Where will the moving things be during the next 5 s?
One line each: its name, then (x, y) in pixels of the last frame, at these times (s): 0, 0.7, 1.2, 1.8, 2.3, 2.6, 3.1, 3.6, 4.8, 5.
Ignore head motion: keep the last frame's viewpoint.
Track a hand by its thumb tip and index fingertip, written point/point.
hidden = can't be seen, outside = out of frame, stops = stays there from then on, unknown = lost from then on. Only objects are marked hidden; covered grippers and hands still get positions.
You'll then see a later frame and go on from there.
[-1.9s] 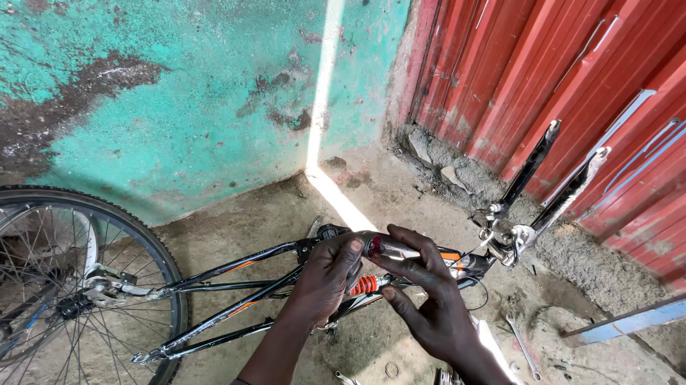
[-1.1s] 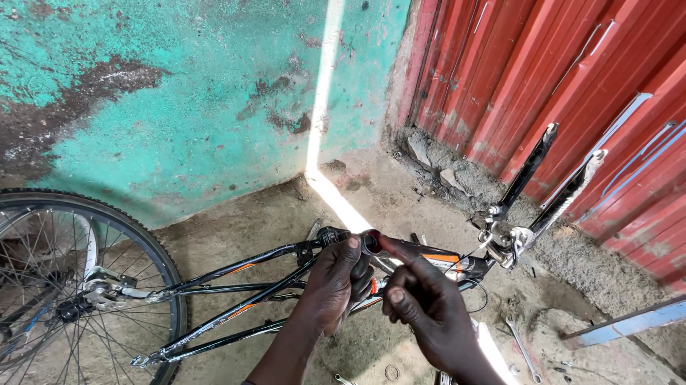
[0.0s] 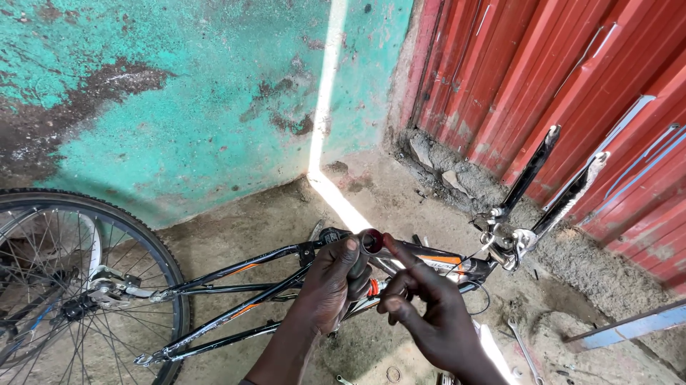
round metal bottom bracket bearing cup: (370, 241) (369, 243) (370, 240) (366, 241) (379, 247) (361, 240) (378, 248) (365, 239) (376, 245) (385, 250)
left hand: (356, 238)/(359, 264) (358, 239)/(373, 251) (359, 239)/(378, 243) (355, 239)/(376, 237) (372, 237)/(376, 260) (349, 229)/(343, 265) (370, 242)/(375, 263) (349, 235)/(377, 240) (360, 244)/(349, 273) (370, 248)/(395, 249)
right hand: (385, 299)/(388, 237) (378, 306)/(371, 259) (369, 317)/(372, 255) (388, 299)/(378, 264) (393, 283)/(388, 237) (398, 293)/(366, 246) (385, 288)/(386, 249) (394, 307)/(375, 260) (389, 280)/(406, 247) (389, 286)/(398, 253)

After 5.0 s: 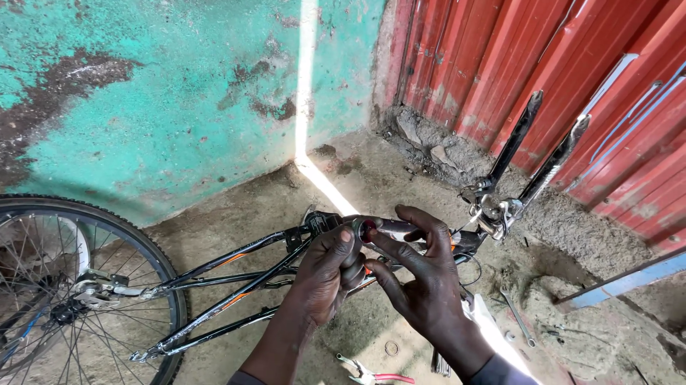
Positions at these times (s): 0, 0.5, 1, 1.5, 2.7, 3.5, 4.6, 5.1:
round metal bottom bracket bearing cup: (364, 230) (354, 222) (370, 231) (385, 246) (462, 269) (579, 351) (451, 242) (251, 212)
left hand: (349, 229)/(375, 228) (350, 233)/(360, 209) (356, 234)/(376, 229) (367, 228)/(386, 261) (452, 257)/(478, 280) (575, 337)/(591, 360) (439, 232)/(453, 263) (231, 206)/(269, 215)
right hand: (368, 266)/(375, 233) (372, 261)/(369, 226) (377, 256)/(402, 197) (388, 263)/(396, 216) (537, 304)/(536, 282) outside (561, 367)/(566, 354) (349, 283)/(348, 253)

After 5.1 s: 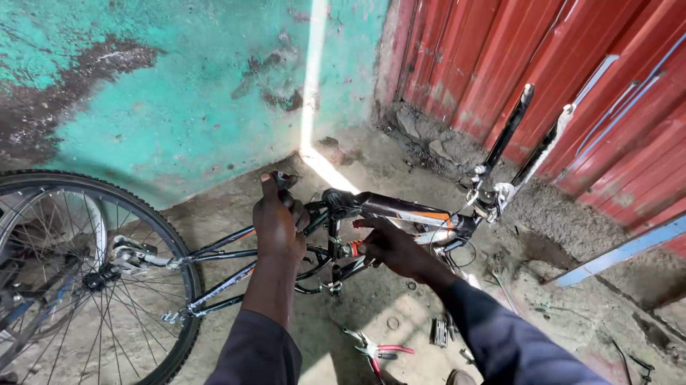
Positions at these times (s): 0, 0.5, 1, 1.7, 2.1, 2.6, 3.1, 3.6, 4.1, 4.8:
round metal bottom bracket bearing cup: (282, 180) (261, 171) (268, 169) (270, 168) (270, 168) (271, 168) (276, 168) (280, 168) (280, 165) (284, 163)
left hand: (265, 174)/(297, 183) (244, 169)/(280, 171) (251, 165)/(285, 167) (255, 166)/(286, 167) (255, 166)/(287, 167) (257, 164)/(288, 165) (261, 162)/(291, 169) (266, 163)/(295, 168) stops
right hand: (361, 249)/(359, 224) (328, 240)/(338, 210) (320, 235)/(332, 221) (324, 235)/(338, 222) (316, 231)/(334, 215) (312, 228)/(325, 222) (350, 204)/(340, 224) (372, 221)/(349, 194) (372, 223)/(342, 192) (355, 201)/(336, 227)

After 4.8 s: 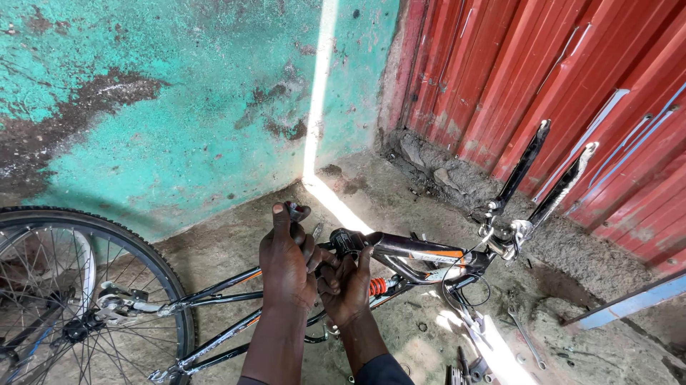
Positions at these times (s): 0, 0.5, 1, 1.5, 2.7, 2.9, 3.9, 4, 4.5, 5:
right hand: (368, 245)/(348, 274) (376, 245)/(342, 255) (375, 248)/(341, 258) (373, 242)/(331, 253) (358, 252)/(330, 258) (359, 253)/(331, 256) (332, 279)/(349, 264) (327, 282)/(346, 258) (333, 288)/(345, 257) (338, 310)/(343, 267)

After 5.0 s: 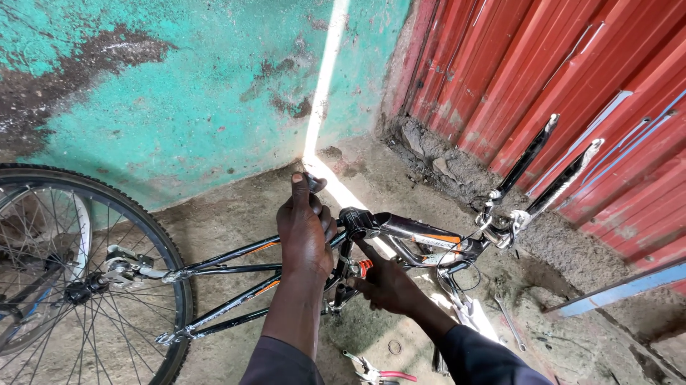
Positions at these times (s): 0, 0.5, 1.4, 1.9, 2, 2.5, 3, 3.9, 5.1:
round metal bottom bracket bearing cup: (311, 183) (316, 185) (314, 184) (322, 184) (322, 186) (322, 185) (322, 187) (325, 185) (317, 181)
right hand: (349, 283)/(354, 243) (366, 253)/(357, 237) (360, 282)/(360, 236) (362, 251)/(359, 236) (365, 252)/(359, 235) (365, 255)/(358, 238) (349, 255)/(352, 236) (363, 269)/(361, 234) (350, 203)/(351, 206)

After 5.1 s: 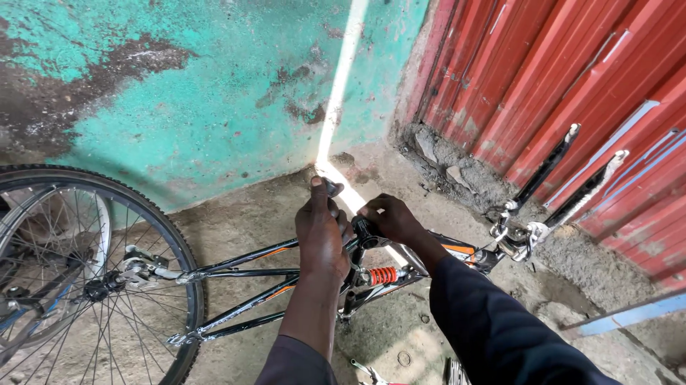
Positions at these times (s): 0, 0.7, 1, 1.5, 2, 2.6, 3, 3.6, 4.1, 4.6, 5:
round metal bottom bracket bearing cup: (329, 187) (327, 186) (328, 186) (326, 187) (324, 188) (321, 186) (347, 192) (373, 211) (405, 218) (430, 230) (441, 233)
left hand: (314, 180)/(344, 187) (314, 177)/(344, 185) (314, 178)/(343, 186) (312, 179)/(343, 187) (310, 180)/(340, 188) (306, 177)/(337, 184) (331, 182)/(365, 191) (358, 209)/(389, 207) (390, 212)/(426, 219) (419, 228)/(437, 232) (428, 229)/(442, 242)
right hand: (361, 209)/(363, 213) (363, 186)/(361, 214) (357, 196)/(359, 209) (361, 186)/(353, 215) (360, 187)/(357, 218) (420, 175)/(392, 192) (454, 213)/(413, 225) (432, 257)/(422, 241) (443, 244)/(446, 214) (446, 247)/(457, 217) (452, 244)/(458, 218)

